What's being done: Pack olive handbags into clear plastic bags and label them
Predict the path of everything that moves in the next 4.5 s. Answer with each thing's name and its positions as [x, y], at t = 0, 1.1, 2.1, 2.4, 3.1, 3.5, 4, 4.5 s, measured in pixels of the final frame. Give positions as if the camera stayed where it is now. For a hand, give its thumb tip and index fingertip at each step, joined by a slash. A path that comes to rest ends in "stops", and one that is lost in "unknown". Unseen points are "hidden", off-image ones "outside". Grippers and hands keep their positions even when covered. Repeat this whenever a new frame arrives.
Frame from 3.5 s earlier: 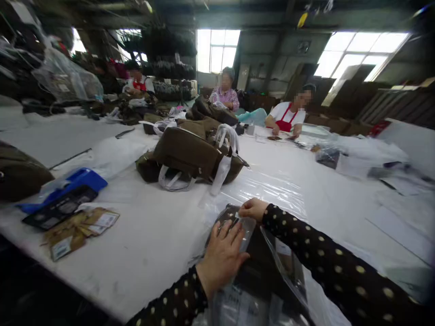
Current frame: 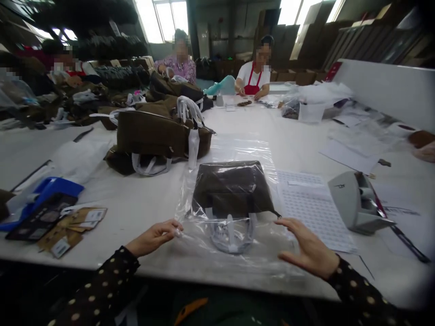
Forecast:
olive handbag: [231, 192] [242, 198] [235, 191] [237, 196] [234, 197] [238, 199] [239, 214] [238, 207]
clear plastic bag: [231, 208] [242, 218] [236, 205] [237, 214] [235, 217] [243, 228] [238, 224] [236, 223]
left hand: [178, 234]/[181, 238] [227, 212]/[227, 199] [229, 209]/[231, 195] [230, 211]/[229, 197] [230, 219]/[227, 202] [240, 291]/[240, 266] [194, 261]/[200, 266] [241, 226]/[239, 220]
right hand: [273, 258]/[269, 229] [237, 298]/[227, 280] [383, 233]/[403, 244] [287, 192]/[293, 197] [267, 192]/[256, 191] [280, 245]/[272, 243] [268, 251]/[273, 262] [265, 257]/[267, 256]

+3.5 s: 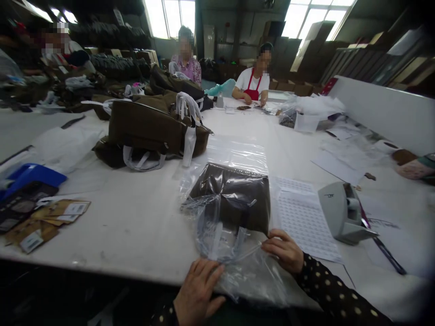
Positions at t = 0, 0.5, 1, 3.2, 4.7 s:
olive handbag: [230, 201] [230, 216] [229, 209] [229, 204] [230, 195]
clear plastic bag: [232, 231] [227, 226] [225, 225] [224, 217] [227, 201]
left hand: [223, 296]/[226, 270] [178, 263]/[185, 268] [231, 228]/[229, 222] [241, 272]/[245, 244] [225, 230]/[233, 216]
right hand: [267, 251]/[260, 248] [256, 256]/[259, 268] [252, 262]/[254, 261] [263, 234]/[264, 250] [370, 237]/[375, 246]

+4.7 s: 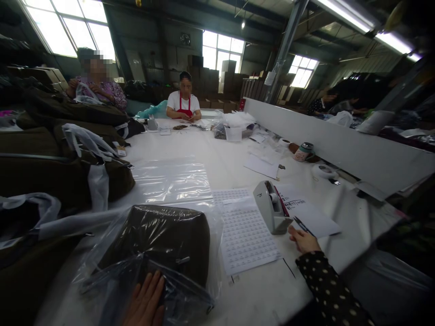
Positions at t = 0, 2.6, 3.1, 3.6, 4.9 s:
olive handbag: [27, 267] outside outside outside [152, 321]
left hand: [158, 306]/[162, 281] outside unknown

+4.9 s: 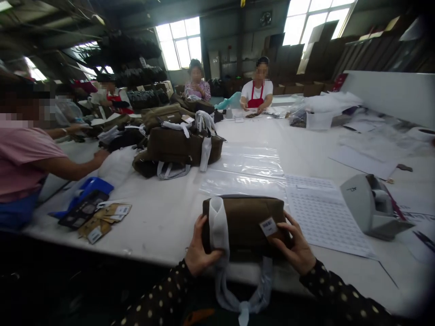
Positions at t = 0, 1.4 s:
olive handbag: [243, 226] [240, 217]
left hand: [218, 247]/[205, 214] [223, 183]/[222, 181]
right hand: [276, 235]/[277, 223] [265, 189]/[265, 189]

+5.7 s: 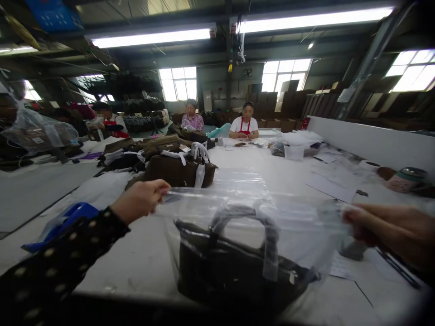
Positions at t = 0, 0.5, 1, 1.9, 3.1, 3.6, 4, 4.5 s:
olive handbag: [241, 267] [242, 203] [243, 225] [238, 211] [238, 215] [238, 216] [235, 217] [246, 198]
clear plastic bag: [248, 244] [248, 184] [254, 200] [241, 225] [244, 245] [241, 239] [240, 240] [241, 217]
left hand: [168, 195]/[168, 198] [182, 159]/[186, 162] [186, 158]/[186, 154] [206, 217]/[206, 226] [232, 294]/[235, 298] [246, 269]/[247, 246] [245, 284]/[250, 253] [292, 207]/[290, 207]

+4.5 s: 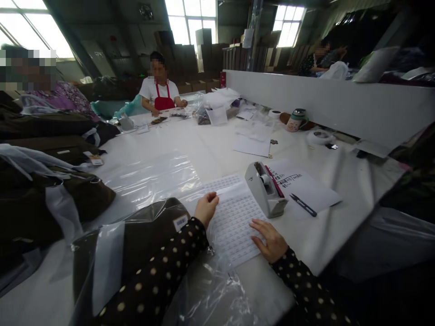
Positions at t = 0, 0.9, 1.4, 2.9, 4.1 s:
olive handbag: [129, 258] [129, 258] [129, 258] [129, 258] [110, 293]
small white label sticker: hidden hidden [235, 200] [239, 198] [51, 273]
left hand: [216, 199]/[216, 196] [232, 196]/[232, 191] [234, 199]/[235, 191] [228, 193]/[227, 185] [62, 325]/[59, 289]
right hand: [256, 236]/[250, 225] [236, 196]/[235, 195] [237, 199]/[238, 200] [239, 197]/[241, 200] [59, 266]/[65, 268]

